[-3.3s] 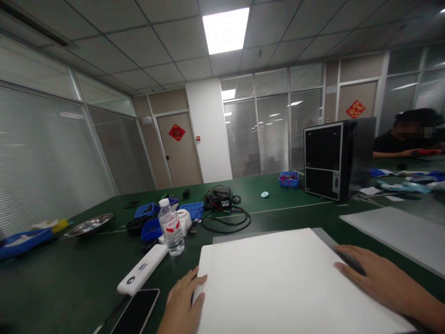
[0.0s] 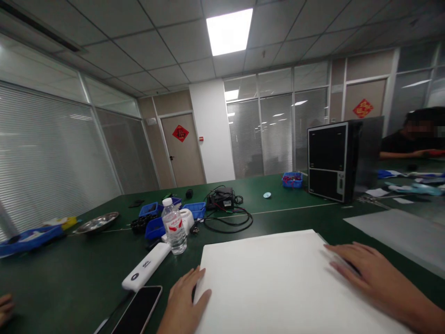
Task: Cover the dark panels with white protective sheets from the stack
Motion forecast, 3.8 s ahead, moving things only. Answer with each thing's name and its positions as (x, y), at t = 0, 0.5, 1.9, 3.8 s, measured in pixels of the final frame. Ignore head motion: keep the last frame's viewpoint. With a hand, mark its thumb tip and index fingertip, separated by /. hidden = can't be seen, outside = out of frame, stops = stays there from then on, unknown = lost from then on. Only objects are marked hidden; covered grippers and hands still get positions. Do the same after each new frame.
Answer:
translucent film sheet: (271, 281) (278, 287) (278, 287) hidden
translucent film sheet: (403, 237) (407, 236) hidden (281, 276)
right hand: (341, 269)/(330, 248) (406, 250)/(400, 246) unknown

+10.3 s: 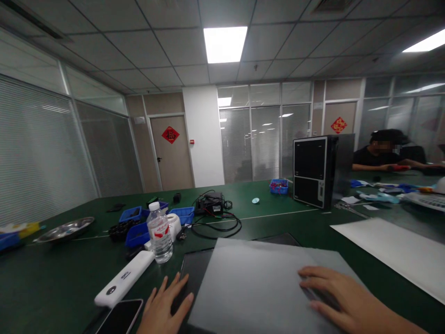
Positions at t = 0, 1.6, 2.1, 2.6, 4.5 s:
translucent film sheet: hidden hidden hidden (370, 242) (310, 266)
translucent film sheet: (396, 249) (396, 249) (359, 241) (285, 275) (211, 291)
right hand: (316, 303)/(303, 284) (371, 254)/(378, 253) (344, 256)/(339, 249) (324, 288)/(316, 275) (316, 302)/(299, 283)

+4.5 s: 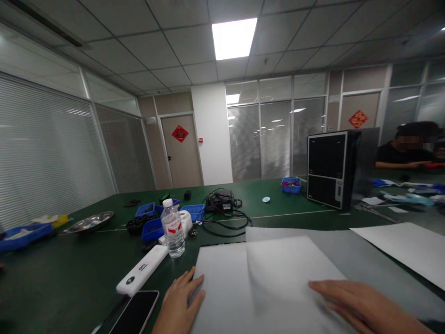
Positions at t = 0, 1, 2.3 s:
translucent film sheet: (330, 269) (278, 285) (277, 290)
right hand: (338, 308)/(317, 286) (344, 325)/(317, 292) (390, 267)/(388, 264)

